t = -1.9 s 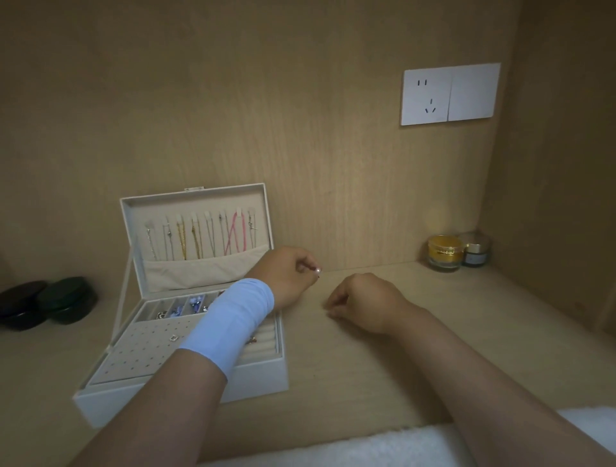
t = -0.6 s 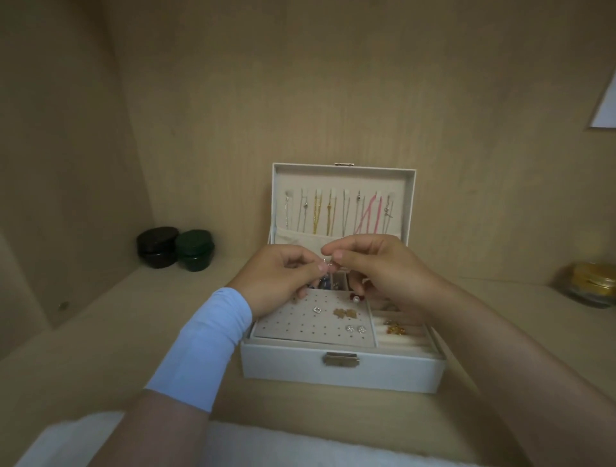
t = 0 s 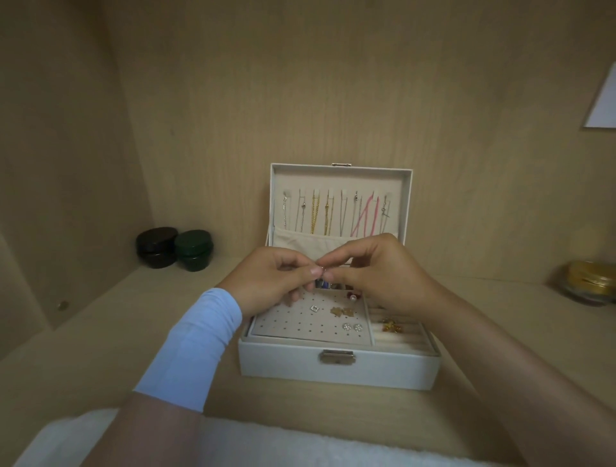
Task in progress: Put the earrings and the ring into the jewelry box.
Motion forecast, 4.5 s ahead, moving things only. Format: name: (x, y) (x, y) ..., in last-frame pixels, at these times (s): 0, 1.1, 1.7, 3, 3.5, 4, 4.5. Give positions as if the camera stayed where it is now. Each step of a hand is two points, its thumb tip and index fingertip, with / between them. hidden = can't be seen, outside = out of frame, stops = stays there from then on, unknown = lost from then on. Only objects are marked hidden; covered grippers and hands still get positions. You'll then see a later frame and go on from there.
silver crystal earring: (320, 269) (277, 298) (276, 310) stops
magenta earring with pearl: hidden hidden (280, 247) (325, 260) (331, 277) (336, 294) (336, 294)
left hand: (319, 268)/(323, 275) (267, 247)/(278, 254) (271, 244)/(286, 237) (318, 257)/(322, 262) (313, 275)/(320, 277) (326, 280)/(332, 282) (337, 287)/(341, 289)
right hand: (322, 274)/(316, 264) (271, 300)/(274, 297) (289, 281)/(285, 284) (327, 261)/(322, 255) (329, 284)/(328, 286) (346, 278)/(340, 284) (363, 275)/(358, 276)

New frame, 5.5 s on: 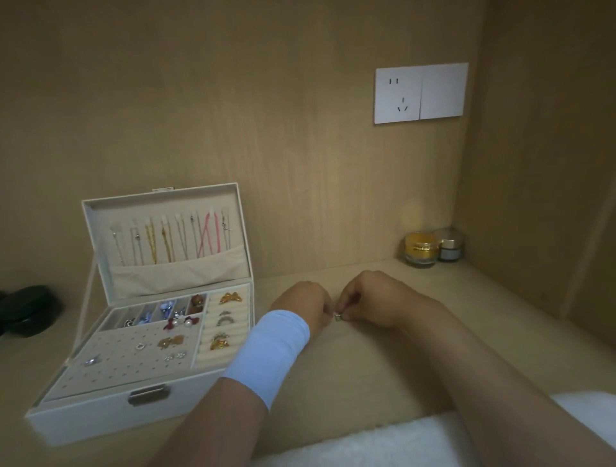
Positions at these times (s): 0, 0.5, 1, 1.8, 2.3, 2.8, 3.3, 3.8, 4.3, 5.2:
small gold ring: (338, 316) (336, 296) (227, 295) (228, 332) (221, 336) stops
small red earring: hidden hidden hidden hidden (129, 296) (113, 299) (112, 301) (117, 298) (117, 331) (119, 338)
left hand: (326, 316)/(332, 312) (311, 294)/(318, 295) (196, 290)/(200, 292) (143, 303)/(156, 297) (110, 299)/(124, 289) (102, 298)/(117, 295) (100, 299)/(114, 297) (97, 297)/(108, 295) (83, 302)/(89, 302) (96, 293)/(104, 290)
right hand: (343, 317)/(336, 312) (341, 294)/(332, 294) (236, 296)/(228, 297) (218, 329)/(225, 330) (124, 283)/(124, 296) (101, 289)/(99, 289) (98, 312)/(100, 298) (112, 301)/(114, 296) (108, 331)/(117, 330) (125, 303)/(113, 307)

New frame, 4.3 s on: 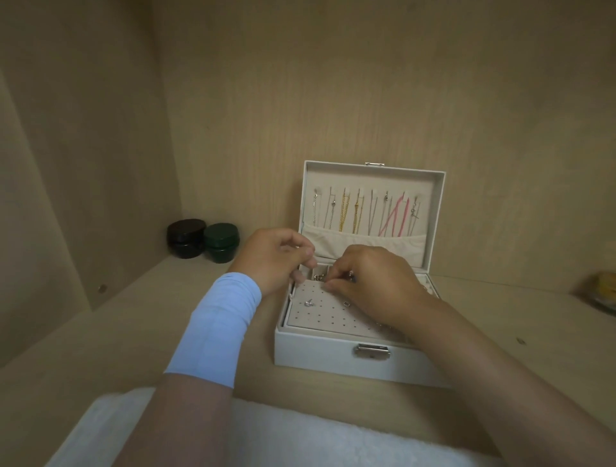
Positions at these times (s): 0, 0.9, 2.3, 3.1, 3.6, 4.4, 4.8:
small red earring: hidden (330, 252) (331, 284) (335, 292) stops
small silver stud earring: (521, 341) (521, 341) (521, 341) hidden hidden (527, 340) (535, 339)
left hand: (309, 249)/(313, 251) (327, 246)/(331, 245) (329, 280)/(334, 279) (331, 274)/(334, 276) (509, 289)/(513, 289) (520, 339)/(518, 338) (529, 337)/(529, 338)
right hand: (322, 281)/(325, 282) (344, 261)/(336, 262) (331, 282)/(335, 282) (354, 271)/(348, 276) (552, 326)/(539, 323) (528, 340)/(531, 344) (534, 343)/(537, 342)

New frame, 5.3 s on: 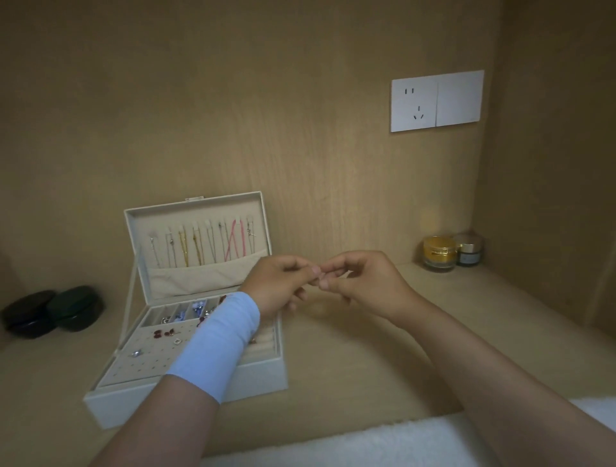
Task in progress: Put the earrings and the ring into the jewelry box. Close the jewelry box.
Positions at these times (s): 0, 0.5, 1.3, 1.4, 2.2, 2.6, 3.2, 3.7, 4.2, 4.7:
white jewelry box: (197, 318) (197, 318) (197, 318) (197, 318) (197, 318) (197, 318) (197, 318) (205, 316) (253, 307) (256, 305)
small silver stud earring: (319, 278) (196, 267) (179, 294) (190, 297) (202, 332) (202, 334) (207, 336) stops
left hand: (317, 269)/(321, 275) (190, 265)/(197, 268) (143, 299)/(149, 292) (141, 304)/(146, 298) (170, 338)/(177, 335) (169, 338)/(179, 333) (134, 305)/(135, 285) (138, 313)/(151, 326) (186, 257)/(190, 257) (196, 209)/(171, 191)
right hand: (318, 286)/(319, 275) (180, 280)/(191, 266) (164, 296)/(166, 298) (174, 302)/(178, 302) (183, 332)/(186, 334) (180, 332)/(191, 338) (259, 274)/(252, 276) (287, 322)/(262, 312) (332, 259)/(332, 243) (300, 210)/(321, 177)

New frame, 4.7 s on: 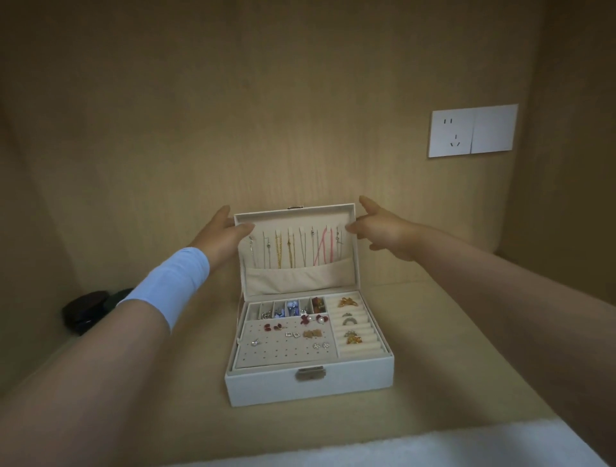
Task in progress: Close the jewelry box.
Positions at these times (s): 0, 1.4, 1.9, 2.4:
white jewelry box: (303, 313) (307, 345) (240, 338) (183, 320)
left hand: (253, 222)/(227, 205) (281, 355)/(262, 323) (220, 348)/(211, 316) (174, 344)/(166, 302)
right hand: (345, 227)/(362, 197) (376, 343)/(369, 319) (295, 357)/(301, 325) (236, 341)/(240, 304)

